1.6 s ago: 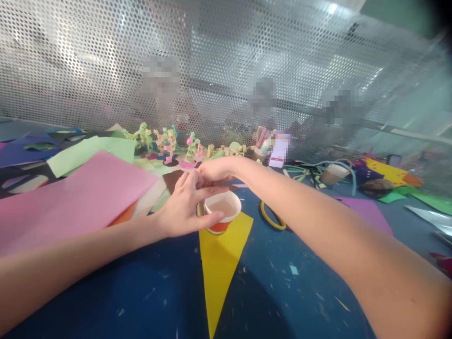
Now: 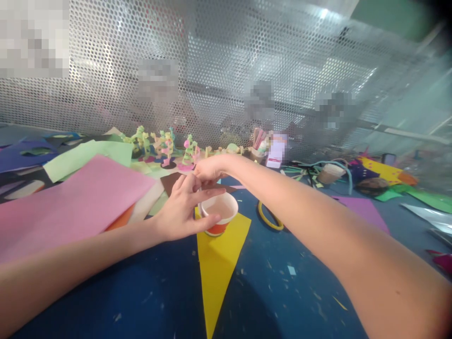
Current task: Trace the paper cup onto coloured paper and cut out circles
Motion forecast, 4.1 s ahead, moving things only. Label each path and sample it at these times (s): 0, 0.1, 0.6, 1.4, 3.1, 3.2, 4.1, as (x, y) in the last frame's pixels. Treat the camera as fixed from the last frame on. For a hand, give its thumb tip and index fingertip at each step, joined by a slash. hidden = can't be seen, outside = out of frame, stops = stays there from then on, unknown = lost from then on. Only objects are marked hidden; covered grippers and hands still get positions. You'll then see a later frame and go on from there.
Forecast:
red and white paper cup: (219, 214) (219, 214) (219, 213) (219, 213) (211, 200) (210, 198) (200, 177)
white marker pen: (204, 197) (205, 195) (207, 186) (226, 188) (263, 189) (266, 186) (266, 198)
left hand: (219, 217)/(226, 191) (219, 217)/(226, 191) (219, 215)/(224, 190) (219, 213)/(225, 189) (215, 198)/(217, 183) unknown
right hand: (194, 188)/(197, 194) (196, 185)/(199, 193) (206, 183)/(211, 191) (221, 182)/(223, 191) (282, 181)/(271, 188) (280, 181)/(271, 184) (259, 200)/(257, 203)

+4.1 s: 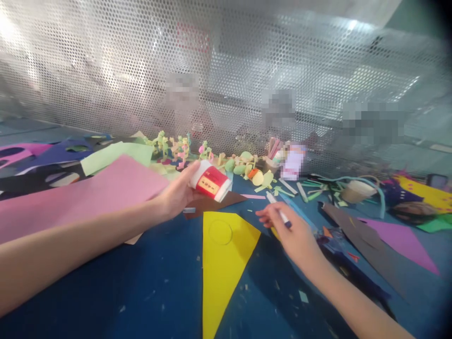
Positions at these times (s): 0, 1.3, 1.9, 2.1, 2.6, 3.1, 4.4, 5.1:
red and white paper cup: (212, 182) (217, 185) (246, 215) (248, 214) (249, 214) (255, 210) (232, 220) (215, 207)
white marker pen: (278, 210) (267, 206) (277, 204) (277, 205) (276, 206) (288, 203) (307, 240) (246, 287)
yellow triangular sheet: (224, 258) (274, 201) (269, 203) stops
reddish-brown sheet: (210, 202) (210, 202) (210, 202) (210, 202) (210, 202) (208, 207) (220, 238) (220, 238)
small translucent pen cap: (189, 210) (189, 210) (188, 211) (188, 211) hidden hidden (165, 181) (165, 181)
left hand: (198, 162)/(209, 168) (216, 188)/(212, 165) (206, 211)/(212, 201) (184, 215)/(196, 210) (168, 181)/(172, 180) (190, 193)/(197, 188) (247, 232)/(250, 205) (227, 200)/(230, 187)
right hand: (270, 211)/(268, 214) (254, 224)/(258, 221) (248, 228)/(270, 222) (249, 227)/(267, 219) (249, 228)/(266, 218) (258, 221)/(275, 211) (329, 226)/(291, 232) (259, 307)/(240, 289)

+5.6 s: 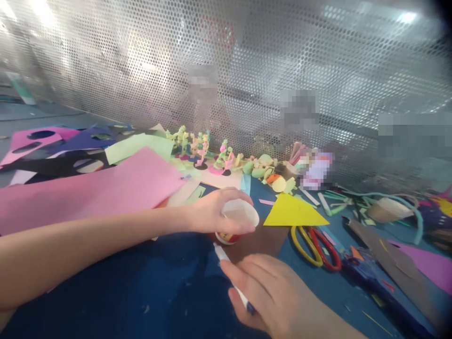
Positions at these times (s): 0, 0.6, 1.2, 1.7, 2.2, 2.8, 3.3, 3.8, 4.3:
white marker pen: (234, 278) (209, 258) (212, 256) (229, 267) (252, 278) (275, 247) (270, 238) (268, 258) (262, 274)
right hand: (237, 286)/(225, 266) (204, 261)/(204, 246) (203, 270)/(205, 252) (225, 291)/(222, 270) (259, 290)/(244, 271) (282, 245)/(267, 243) (270, 237)/(257, 235) (272, 259)/(257, 250) (266, 278)/(252, 263)

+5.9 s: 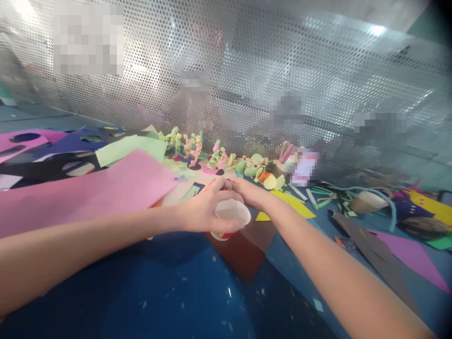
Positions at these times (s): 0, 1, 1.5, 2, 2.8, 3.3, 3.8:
red and white paper cup: (230, 218) (231, 219) (229, 218) (229, 219) (230, 218) (231, 219) (257, 207)
white marker pen: hidden hidden hidden hidden (259, 221) (264, 225) (326, 208)
left hand: (241, 229)/(244, 206) (244, 228)/(245, 206) (243, 227)/(245, 205) (242, 227)/(245, 205) (241, 226)/(244, 205) (242, 226)/(244, 205) (278, 201)/(268, 189)
right hand: (218, 185)/(221, 195) (215, 191)/(212, 196) unknown

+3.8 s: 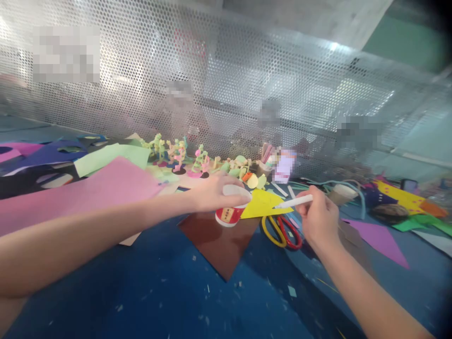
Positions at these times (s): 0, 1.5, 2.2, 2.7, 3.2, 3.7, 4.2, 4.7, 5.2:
red and white paper cup: (232, 205) (218, 181) (219, 223) stops
white marker pen: (295, 202) (244, 206) (286, 198) (248, 228) (205, 263) (200, 259) (218, 271) (238, 273) (255, 236)
reddish-brown sheet: (220, 241) (200, 250) (200, 258) stops
left hand: (248, 198)/(244, 188) (222, 163)/(224, 163) (231, 228)/(237, 211) (234, 233)/(239, 212) stops
right hand: (310, 186)/(300, 199) (266, 203)/(252, 207) (301, 200)/(294, 201) unknown

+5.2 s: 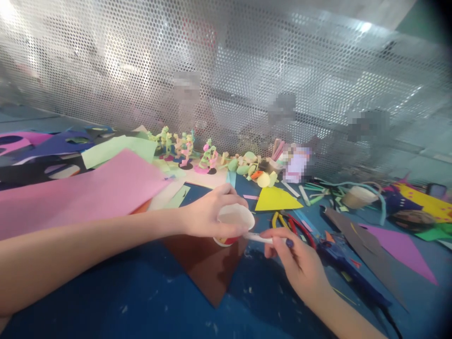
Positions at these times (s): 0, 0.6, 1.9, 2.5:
white marker pen: (268, 240) (264, 245) (250, 282) (267, 213)
right hand: (274, 238)/(263, 241) (266, 248)/(255, 243) (259, 294)/(246, 283) (271, 202)/(261, 210)

